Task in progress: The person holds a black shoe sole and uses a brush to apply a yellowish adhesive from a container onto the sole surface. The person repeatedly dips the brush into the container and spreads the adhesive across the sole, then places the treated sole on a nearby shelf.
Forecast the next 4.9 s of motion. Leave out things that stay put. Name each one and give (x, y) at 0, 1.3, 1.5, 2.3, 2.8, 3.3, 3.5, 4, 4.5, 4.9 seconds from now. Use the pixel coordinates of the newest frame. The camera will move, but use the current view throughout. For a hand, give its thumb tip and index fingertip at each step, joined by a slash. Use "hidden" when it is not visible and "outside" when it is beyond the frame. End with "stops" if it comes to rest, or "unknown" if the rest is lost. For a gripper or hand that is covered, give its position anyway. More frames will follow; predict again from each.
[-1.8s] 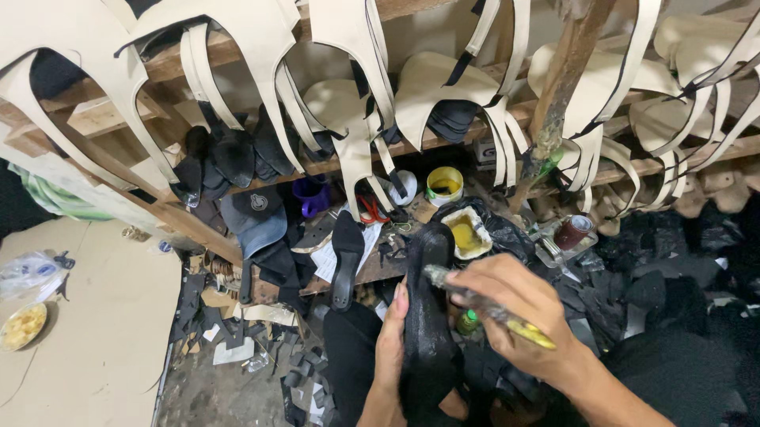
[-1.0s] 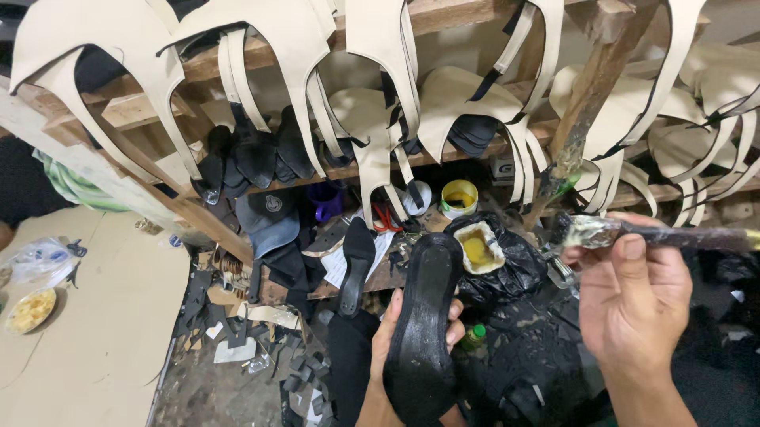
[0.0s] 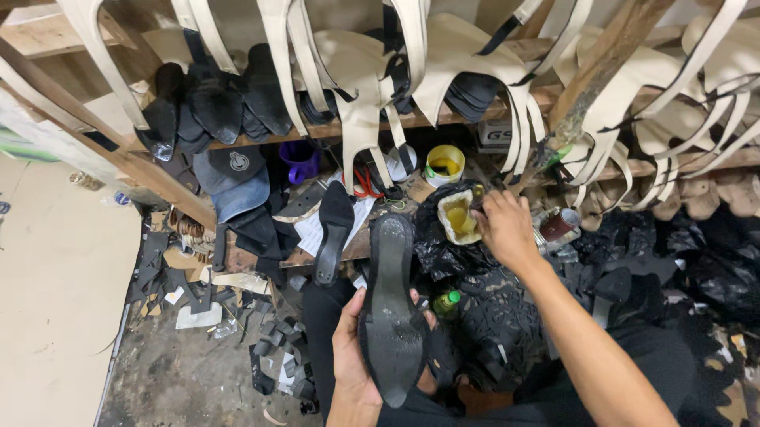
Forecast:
glue brush with yellow-tipped handle: (477, 202) (533, 258) (532, 260) (526, 253) (524, 278) (521, 287) (520, 310) (510, 333) (491, 383) (456, 412)
black shoe sole: (393, 308) (448, 296) (450, 300) (445, 296) (438, 292) (436, 293) (433, 291) (424, 288) (421, 282) (420, 280)
left hand: (359, 293)/(398, 282) (422, 289)/(438, 239) (423, 292)/(440, 243) (417, 284)/(437, 237) (409, 279)/(425, 231) (404, 271)/(422, 227) (400, 269)/(415, 227) (398, 252)/(414, 215) (391, 242)/(418, 246) (389, 232)/(432, 250)
right hand: (467, 213)/(478, 208) (486, 261)/(488, 241) (489, 257)/(489, 238) (484, 274)/(476, 257) (479, 292)/(472, 272) (470, 300)/(465, 280) (461, 313)/(461, 289) (453, 332)/(449, 308) (465, 390)/(442, 346) (454, 402)/(433, 375)

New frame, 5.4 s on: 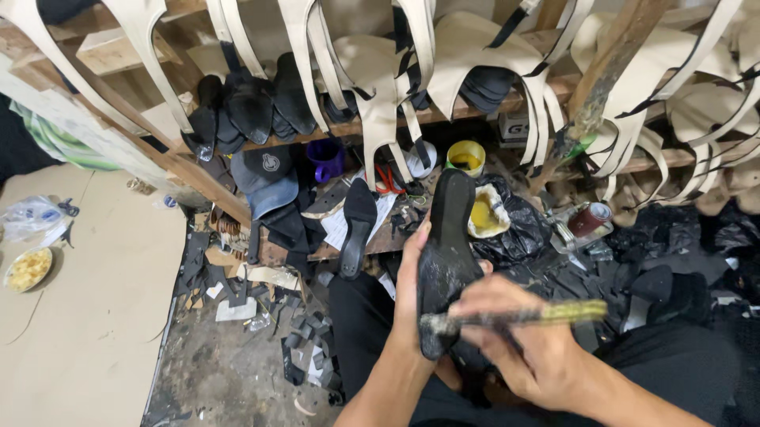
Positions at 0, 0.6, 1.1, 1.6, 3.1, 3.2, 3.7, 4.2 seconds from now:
glue brush with yellow-tipped handle: (513, 317) (535, 278) (555, 217) (532, 241) (617, 303) (642, 264) (505, 375) (541, 395)
black shoe sole: (446, 263) (453, 267) (460, 267) (450, 264) (439, 253) (441, 252) (436, 258) (438, 249)
left hand: (422, 227)/(451, 216) (431, 237)/(447, 202) (431, 254)/(455, 210) (424, 232)/(452, 202) (422, 216)/(467, 219) (423, 216)/(464, 216) (419, 218)/(468, 216) (411, 219)/(461, 209)
right hand: (468, 328)/(462, 303) (484, 298)/(480, 280) (507, 249)/(500, 234) (491, 252)/(488, 233) (538, 311)/(531, 287) (565, 266)/(565, 249) (491, 360)/(477, 329) (498, 358)/(486, 335)

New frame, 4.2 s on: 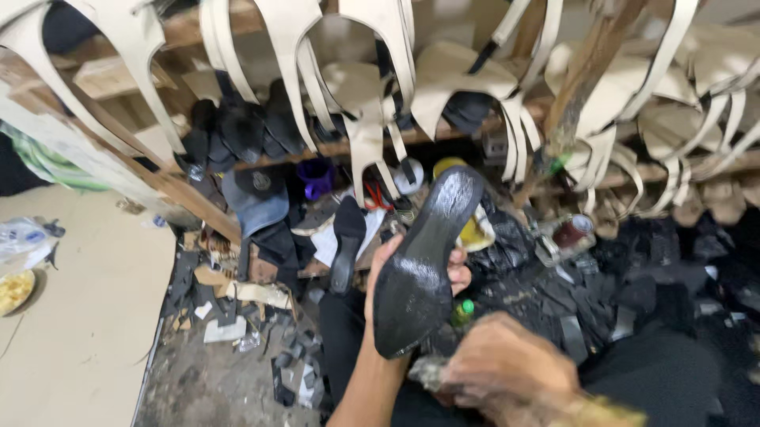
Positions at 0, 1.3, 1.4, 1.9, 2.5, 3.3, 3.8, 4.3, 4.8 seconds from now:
glue brush with yellow-tipped handle: (522, 400) (500, 305) (501, 316) (540, 241) (501, 295) (514, 244) (521, 208) (495, 305) (493, 290)
black shoe sole: (424, 261) (427, 234) (425, 248) (461, 300) (453, 309) (451, 300) (454, 308) (445, 305) (443, 303)
left hand: (397, 233)/(444, 222) (368, 229)/(396, 190) (382, 228)/(410, 198) (445, 284)/(462, 251) (421, 271)/(466, 252) (438, 282)/(454, 243) (440, 287)/(461, 246) (429, 285)/(444, 243) (430, 283)/(444, 242)
right hand: (481, 365)/(470, 343) (494, 305)/(466, 279) (497, 312)/(466, 290) (501, 243)/(500, 222) (489, 292)/(473, 257) (490, 271)/(481, 262) (488, 231)/(484, 218) (485, 301)/(466, 278) (479, 295)/(468, 274)

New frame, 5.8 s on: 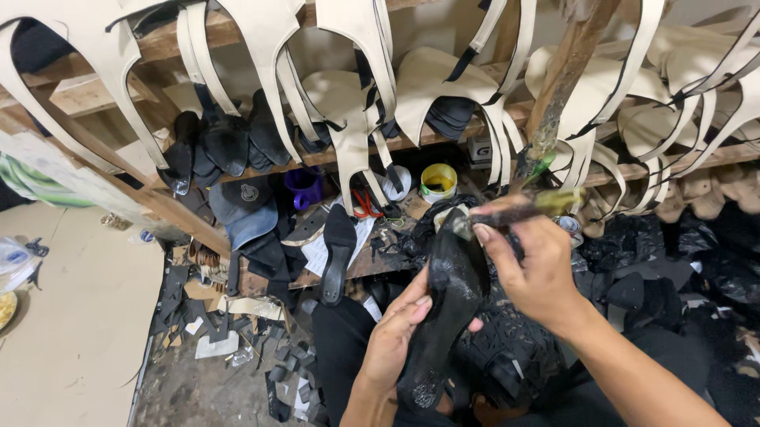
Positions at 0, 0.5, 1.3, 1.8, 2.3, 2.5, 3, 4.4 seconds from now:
glue brush with yellow-tipped handle: (517, 213) (451, 339) (567, 274) (569, 289) (521, 313) (525, 319) (554, 313) (520, 289)
black shoe sole: (444, 308) (416, 284) (392, 282) (259, 213) (268, 96) hidden hidden hidden
black shoe sole: (337, 253) (337, 253) (337, 253) (337, 253) (337, 253) (337, 253) (337, 253) (370, 285)
left hand: (427, 303)/(449, 259) (397, 271)/(407, 232) (368, 261)/(393, 253) (231, 194)/(253, 174) (273, 59)/(282, 46) (285, 38)/(319, 36) (313, 55)/(335, 63) (362, 293)/(362, 280)
right hand: (483, 230)/(481, 214) (445, 348)/(427, 327) (523, 282)/(521, 265) (521, 275)/(514, 265) (512, 277)/(507, 268) (511, 285)/(507, 276) (502, 283)/(499, 276) (488, 286)/(488, 271)

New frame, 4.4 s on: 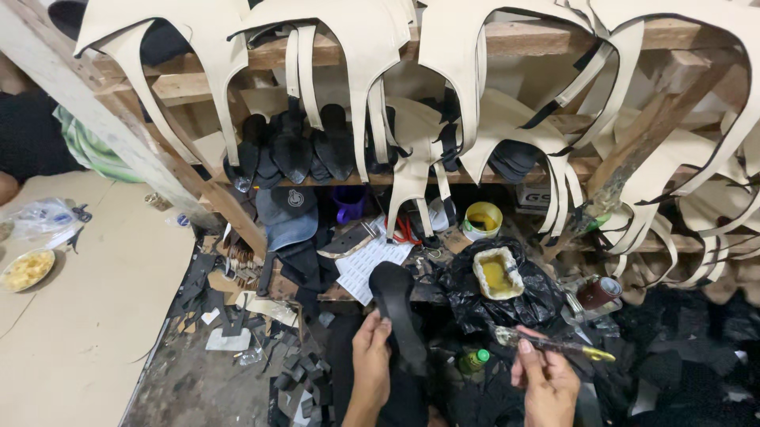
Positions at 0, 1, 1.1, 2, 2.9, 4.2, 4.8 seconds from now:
glue brush with yellow-tipped handle: (553, 345) (519, 271) (516, 270) (641, 214) (541, 316) (514, 360) (516, 376)
black shoe sole: (398, 311) (396, 390) (392, 394) (422, 357) (460, 312) (463, 309) (468, 308)
left hand: (387, 317)/(388, 303) (356, 375)/(402, 336) (363, 374)/(403, 331) (398, 331)/(427, 319) (447, 300)/(456, 256) (449, 285)/(464, 263) (451, 277)/(478, 276)
right hand: (519, 335)/(520, 319) (498, 274)/(502, 265) (492, 272)/(499, 265) (592, 221)/(585, 215) (508, 323)/(504, 308) (484, 361)/(479, 341) (475, 373)/(472, 353)

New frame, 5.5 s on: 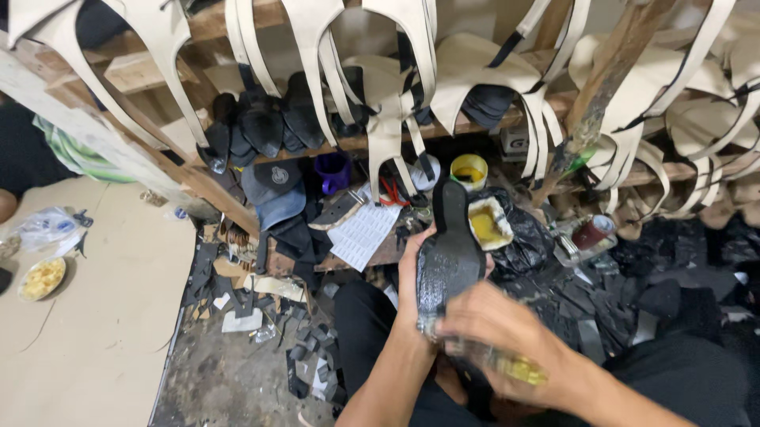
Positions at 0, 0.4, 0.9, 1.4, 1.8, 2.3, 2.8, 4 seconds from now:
glue brush with yellow-tipped handle: (487, 353) (508, 368) (538, 324) (566, 285) (587, 255) (519, 212) (514, 206) (552, 228)
black shoe sole: (449, 259) (442, 256) (463, 242) (488, 259) (464, 240) (416, 299) (416, 318) (460, 309)
left hand: (433, 225)/(465, 233) (421, 229)/(462, 238) (442, 249)/(451, 218) (445, 232)/(487, 220) (408, 226)/(451, 197) (391, 278)/(420, 261) (388, 294)/(411, 288) (440, 297)/(454, 257)
right hand: (462, 345)/(445, 322) (474, 346)/(458, 323) (515, 210)/(516, 181) (591, 170)/(527, 167) (585, 251)/(551, 227) (500, 212)/(503, 206) (493, 219)/(506, 217) (514, 237)/(510, 224)

